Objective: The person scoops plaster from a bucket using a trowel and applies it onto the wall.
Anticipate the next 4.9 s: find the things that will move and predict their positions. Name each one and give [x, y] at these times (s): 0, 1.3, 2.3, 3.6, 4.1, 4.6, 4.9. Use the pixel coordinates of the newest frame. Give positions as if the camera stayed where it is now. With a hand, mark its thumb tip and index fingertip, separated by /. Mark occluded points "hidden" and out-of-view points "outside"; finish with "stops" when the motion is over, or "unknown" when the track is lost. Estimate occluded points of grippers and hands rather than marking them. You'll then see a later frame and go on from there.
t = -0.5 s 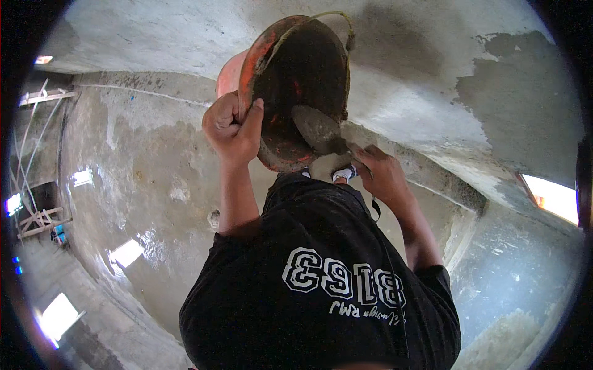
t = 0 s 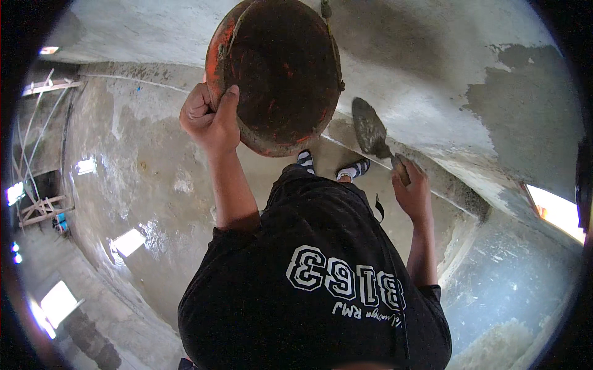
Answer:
orange plastic bucket: [274, 76] [299, 104] [291, 119] [300, 112] [314, 113] [302, 112] [307, 111]
pointed masonry trowel: [377, 142] [346, 167] [425, 130] [448, 90] [460, 91] [463, 82] [496, 66]
left hand: [230, 87]/[214, 112] [297, 87]/[280, 93] [270, 110]/[256, 112] [270, 102]/[258, 108] [283, 103]/[270, 107] [273, 104]/[262, 109] [278, 100]/[266, 104]
right hand: [398, 171]/[399, 156] [374, 173]/[367, 179] [428, 162]/[410, 152] [437, 112]/[443, 115] [456, 120]/[452, 125] [458, 108]/[458, 112] [481, 92]/[482, 95]

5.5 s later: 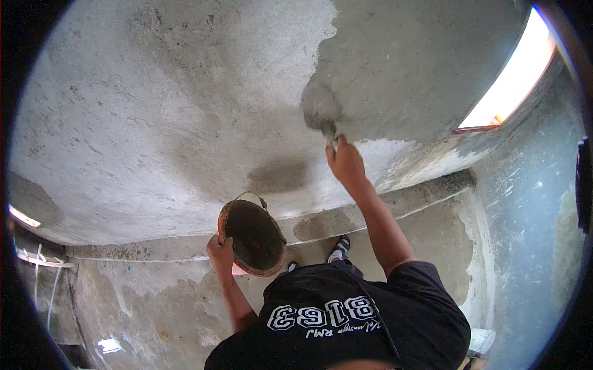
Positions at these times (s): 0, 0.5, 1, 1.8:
orange plastic bucket: [252, 238] [252, 241] [258, 234] [373, 205]
pointed masonry trowel: [325, 118] [324, 97] [328, 226] hidden
left hand: [229, 240]/[222, 248] [229, 244]/[222, 252] [235, 237]/[229, 247] [348, 233]/[339, 222]
right hand: [328, 146]/[339, 144] [327, 125]/[338, 124] [334, 242]/[335, 242] [381, 205]/[371, 205]

